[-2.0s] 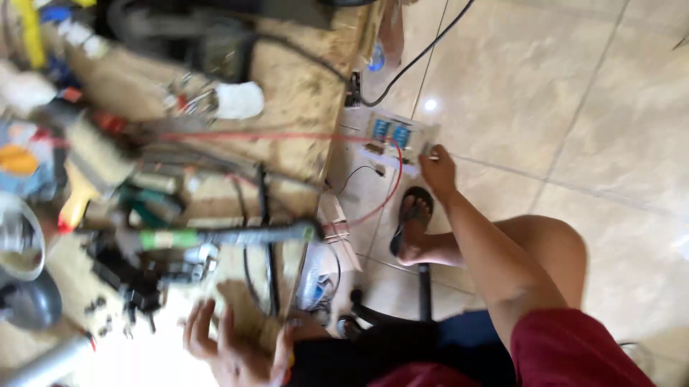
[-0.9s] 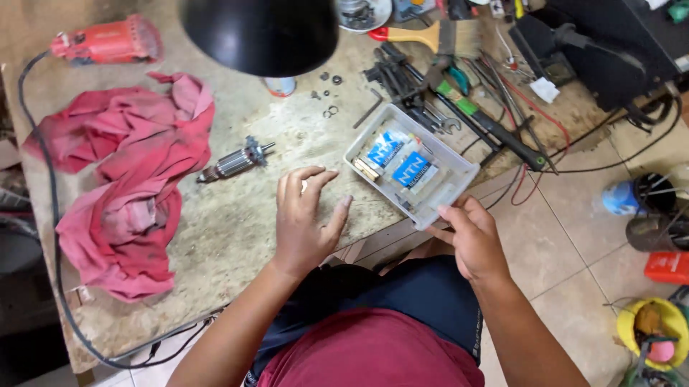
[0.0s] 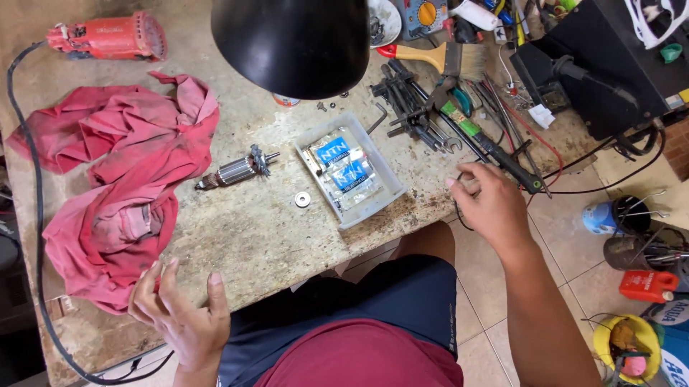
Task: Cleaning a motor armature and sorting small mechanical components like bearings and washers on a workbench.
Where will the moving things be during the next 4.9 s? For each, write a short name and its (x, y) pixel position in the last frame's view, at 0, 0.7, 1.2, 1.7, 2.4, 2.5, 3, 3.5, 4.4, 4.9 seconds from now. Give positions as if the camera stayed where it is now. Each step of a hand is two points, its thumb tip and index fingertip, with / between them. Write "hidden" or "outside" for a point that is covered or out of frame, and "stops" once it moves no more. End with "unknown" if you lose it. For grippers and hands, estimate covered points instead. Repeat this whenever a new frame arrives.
NTN packet with several small bearings: (351, 177) (351, 177) (352, 181) (369, 137) (328, 156) (300, 172) (287, 229) stops
blue NTN packet with one bearing: (332, 151) (332, 151) (332, 151) (332, 151) (332, 151) (332, 151) (332, 151) (330, 145) (258, 248) (258, 248)
left hand: (212, 275)/(173, 263) (217, 259)/(179, 251) (215, 258)/(181, 252) (212, 261)/(179, 253) (209, 263)/(177, 256) (209, 263)/(177, 256) (215, 262)/(184, 254) stops
right hand: (452, 183)/(458, 171) (397, 163)/(396, 148) (360, 164)/(369, 161) (383, 118)/(381, 117) (336, 152)/(339, 148) (300, 166)/(311, 165) (349, 170)/(347, 154) (344, 146)/(351, 146) (319, 239)/(323, 223) (387, 173)/(399, 172)

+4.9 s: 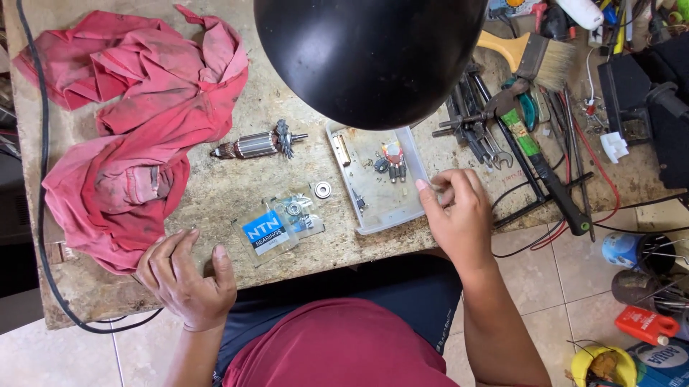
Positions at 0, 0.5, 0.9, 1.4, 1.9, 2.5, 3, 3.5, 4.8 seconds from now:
translucent plastic tray: (381, 175) (381, 175) (381, 175) (381, 175) (381, 175) (391, 179) (402, 182) (408, 184) outside
small white parts packet: (392, 152) (388, 154) (401, 164) (336, 195) (286, 205) (286, 205) (286, 205) (286, 205) hidden
right hand: (422, 185)/(435, 185) (412, 143)/(403, 150) (413, 159)/(414, 163) (353, 206)/(355, 209) (440, 203)/(451, 187) (419, 200)/(433, 201) (452, 197)/(458, 199) (479, 183)/(493, 163) outside

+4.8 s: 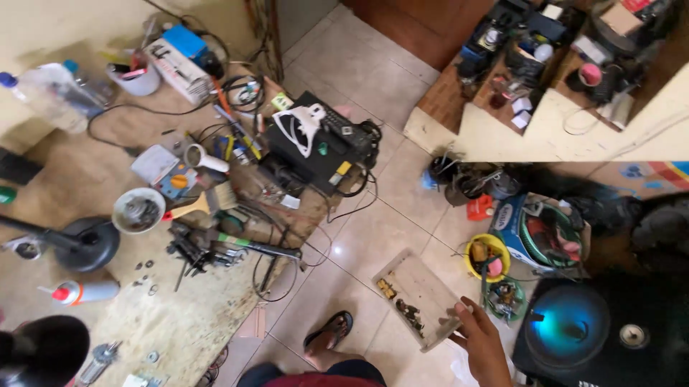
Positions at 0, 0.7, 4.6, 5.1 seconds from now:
translucent plastic tray: (420, 300) (516, 101) outside outside
right hand: (458, 300)/(458, 297) (540, 131)/(536, 137) outside outside

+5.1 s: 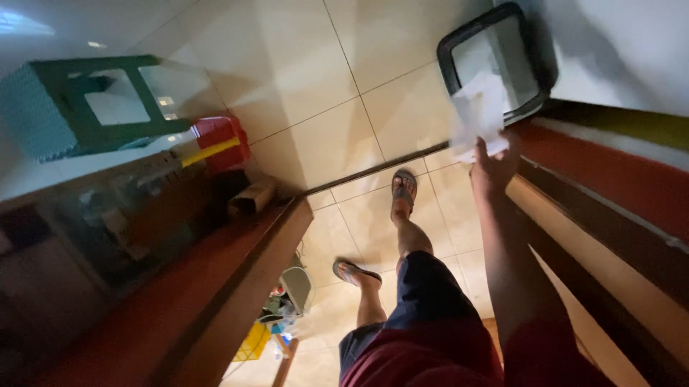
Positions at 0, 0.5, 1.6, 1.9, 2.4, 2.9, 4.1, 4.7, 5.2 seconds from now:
translucent plastic tray: (478, 116) (332, 287) outside outside outside outside outside outside outside
right hand: (476, 138)/(499, 130) (364, 294)/(357, 286) outside outside outside outside outside outside outside

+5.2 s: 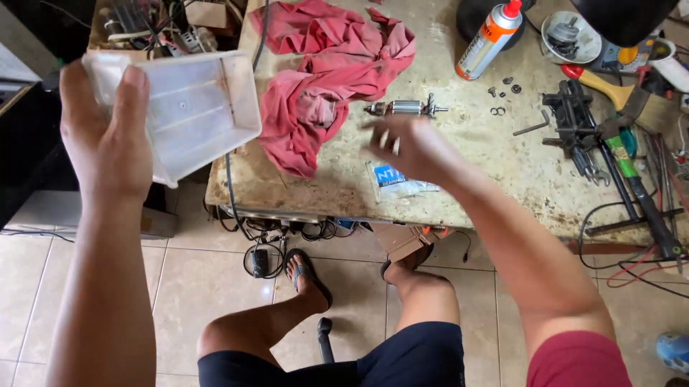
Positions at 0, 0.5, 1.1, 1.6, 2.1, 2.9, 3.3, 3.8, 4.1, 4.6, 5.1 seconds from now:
translucent plastic tray: (188, 113) (234, 62) (270, 22) (267, 15) (268, 12) (256, 15) (259, 10) (253, 12) (246, 12) (253, 7) outside
red cloth rag: (328, 75) (322, 85) (317, 87) (310, 79) (319, 86) (309, 91) (310, 93) (298, 89) (305, 93) (318, 103) (312, 108)
right hand: (365, 151)/(359, 130) (345, 37)/(361, 33) (286, 51)/(292, 31) (273, 32)/(275, 21) (288, 66)/(285, 72) (285, 63)/(277, 28) (279, 58)/(287, 24) (268, 59)/(243, 18) (275, 69)/(253, 60) (287, 69)/(285, 72) (289, 63)/(279, 60)

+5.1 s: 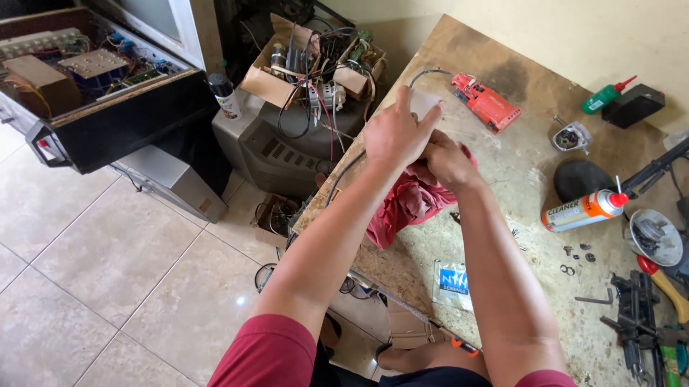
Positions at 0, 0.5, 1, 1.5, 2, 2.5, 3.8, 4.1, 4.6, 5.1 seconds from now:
translucent plastic tray: (424, 111) (395, 118) (392, 67) (396, 98) (454, 178) (581, 317) (581, 317) (581, 317) (581, 317) (591, 317)
blue NTN packet with one bearing: (452, 283) (452, 283) (452, 283) (452, 283) (452, 283) (452, 283) (451, 261) (443, 257) (444, 262) (441, 263)
red cloth rag: (415, 197) (409, 187) (430, 163) (423, 164) (430, 192) stops
left hand: (446, 110)/(416, 102) (427, 100)/(398, 95) (408, 111)/(397, 65) (404, 135)/(403, 103) (436, 195)/(409, 183) (518, 343)/(498, 298) (446, 269)/(443, 269) (433, 251)/(430, 257) stops
right hand: (413, 156)/(405, 149) (401, 135)/(400, 126) (486, 119)/(479, 103) (481, 130)/(487, 116) (556, 312)/(559, 296) (601, 383)/(611, 375) (508, 317)/(513, 310) (508, 316)/(511, 311) (510, 317)/(512, 312) (567, 353)/(582, 357)

